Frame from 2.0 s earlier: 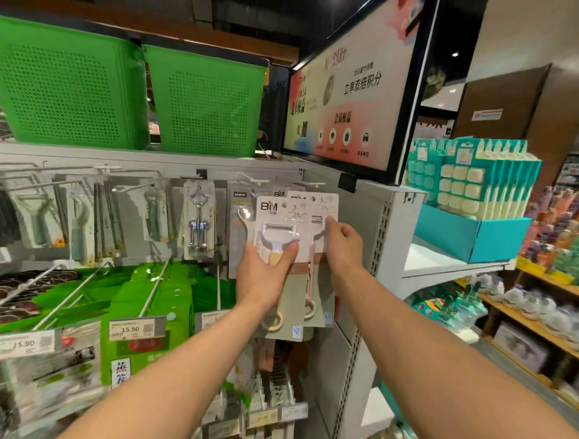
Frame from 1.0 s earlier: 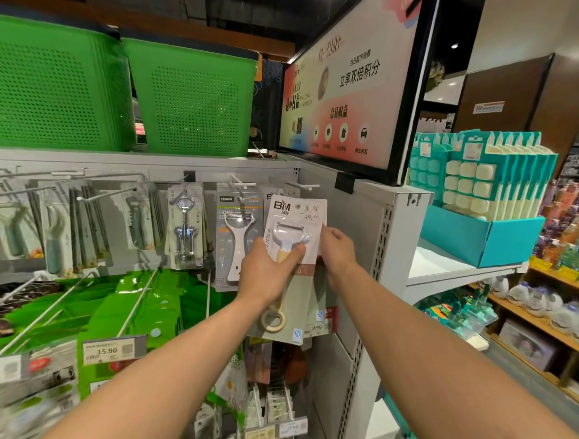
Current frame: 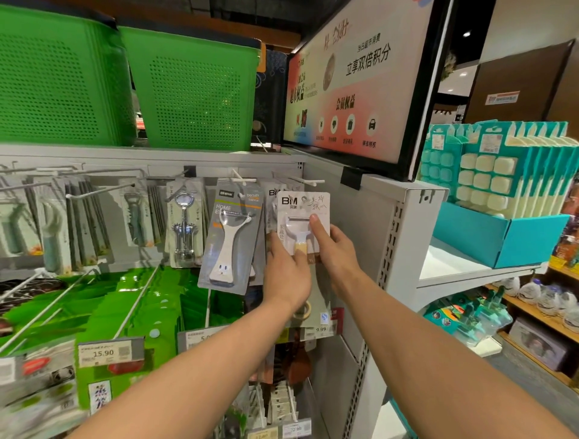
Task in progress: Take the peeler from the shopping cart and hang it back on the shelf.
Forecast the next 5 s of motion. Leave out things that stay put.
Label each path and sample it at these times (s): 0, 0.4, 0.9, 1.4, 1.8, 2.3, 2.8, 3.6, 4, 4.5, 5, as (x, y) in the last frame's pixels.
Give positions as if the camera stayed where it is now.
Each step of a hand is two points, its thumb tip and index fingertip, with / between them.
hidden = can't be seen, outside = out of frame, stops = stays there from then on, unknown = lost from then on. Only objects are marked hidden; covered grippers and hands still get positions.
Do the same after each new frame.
wooden-handled peeler on BM card: (303, 253) (299, 242) (291, 231) (287, 233) stops
left hand: (299, 247)/(282, 225) (295, 236)/(276, 224) (286, 222)/(264, 223) (303, 253)/(310, 254) (375, 370)/(374, 389) outside outside outside outside outside outside
right hand: (311, 221)/(309, 225) (305, 205)/(304, 218) (296, 206)/(296, 218) (332, 246)/(321, 268) (388, 368)/(372, 390) outside outside outside outside outside outside

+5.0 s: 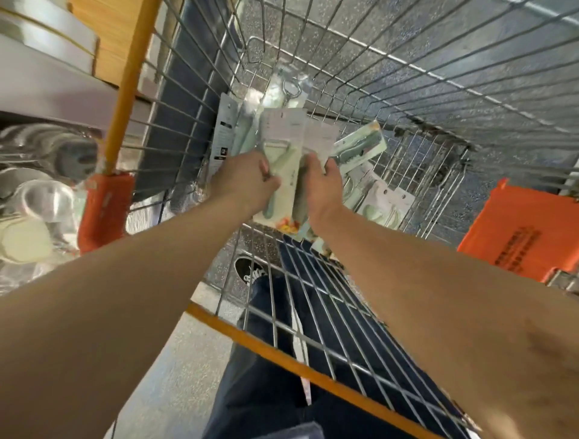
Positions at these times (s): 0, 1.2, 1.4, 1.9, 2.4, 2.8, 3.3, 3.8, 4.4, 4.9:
packaged green Y-shaped peeler: (279, 170) (305, 192) (319, 198) (324, 189) (303, 175) hidden hidden hidden hidden hidden
packaged green Y-shaped peeler: (378, 206) (369, 218) (368, 221) (361, 201) (380, 162) hidden hidden hidden hidden hidden
left hand: (280, 176)/(269, 177) (331, 138)/(298, 168) (358, 172)/(312, 181) (362, 154)/(315, 162) (351, 105)/(280, 120) unknown
right hand: (313, 151)/(317, 158) (373, 226)/(376, 231) (353, 226)/(363, 232) (352, 203)/(371, 203) (371, 163)/(397, 161) unknown

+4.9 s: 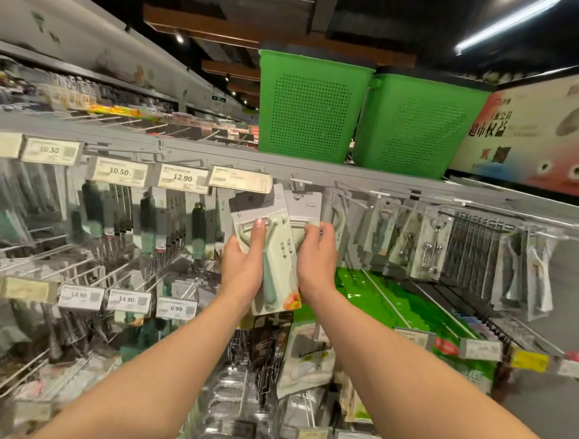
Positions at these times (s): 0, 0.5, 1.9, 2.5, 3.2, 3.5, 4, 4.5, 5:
packaged green Y-shaped peeler: (267, 252) (261, 255) (275, 254) (288, 241) (290, 240) (288, 229) (292, 215) (294, 214) (296, 220)
left hand: (263, 220)/(261, 236) (260, 226)/(261, 243) (282, 227)/(282, 228) (289, 220)/(270, 226) (268, 232)/(268, 222) (275, 221)/(272, 214) (281, 207)/(275, 207) (282, 209)/(272, 211) (353, 258)/(359, 269)
right hand: (313, 225)/(306, 229) (305, 222)/(306, 232) (316, 210)/(312, 219) (317, 204)/(313, 211) (293, 212)/(315, 216) (288, 200)/(305, 207) (285, 192)/(289, 203) (310, 203)/(303, 210) (382, 258)/(367, 275)

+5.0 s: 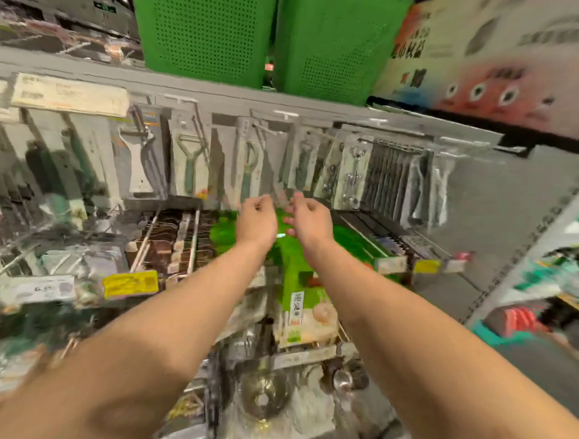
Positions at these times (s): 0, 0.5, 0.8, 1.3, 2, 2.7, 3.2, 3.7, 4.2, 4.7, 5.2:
left hand: (266, 196)/(274, 207) (505, 344)/(509, 366) outside outside outside outside outside outside outside outside outside
right hand: (296, 192)/(282, 212) (538, 357)/(520, 379) outside outside outside outside outside outside outside outside outside

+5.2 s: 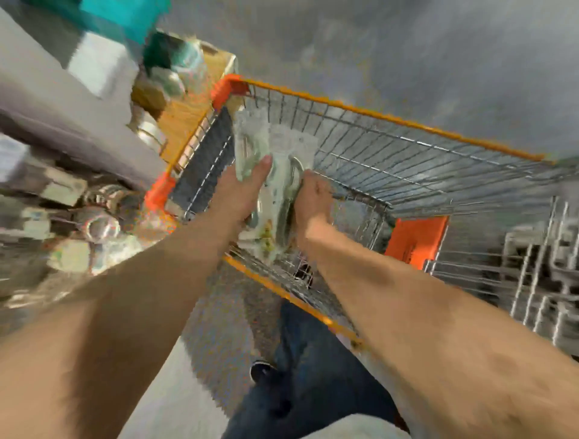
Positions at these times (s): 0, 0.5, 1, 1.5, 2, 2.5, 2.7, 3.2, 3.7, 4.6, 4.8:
packaged green straight peeler: (253, 177) outside hidden hidden hidden hidden hidden hidden hidden hidden hidden
packaged green straight peeler: (274, 195) outside hidden hidden hidden hidden hidden hidden hidden hidden hidden
packaged green straight peeler: (297, 190) outside hidden hidden hidden hidden hidden hidden hidden hidden hidden
right hand: (305, 170)/(296, 180) outside unknown

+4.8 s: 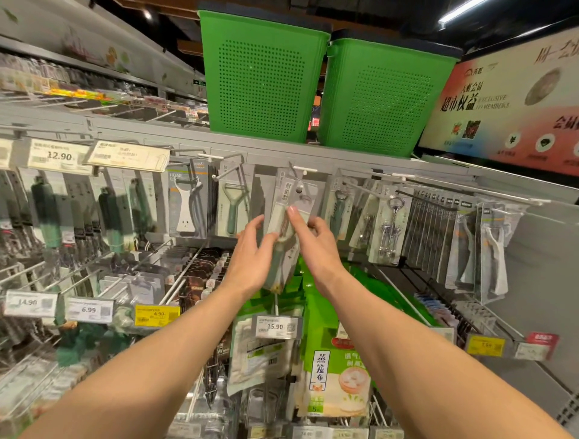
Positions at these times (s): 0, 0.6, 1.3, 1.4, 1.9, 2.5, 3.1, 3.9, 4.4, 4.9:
packaged green straight peeler: (283, 234) (284, 228) (287, 213) (289, 217) (289, 217) hidden hidden hidden hidden hidden
left hand: (277, 228)/(266, 212) (272, 207)/(273, 206) (267, 199)/(267, 200) (275, 205)/(275, 210) (448, 289)/(447, 314) outside outside outside outside outside
right hand: (291, 209)/(296, 220) (296, 190)/(305, 199) (306, 191)/(301, 204) (318, 202)/(312, 210) (467, 293)/(452, 310) outside outside outside outside outside

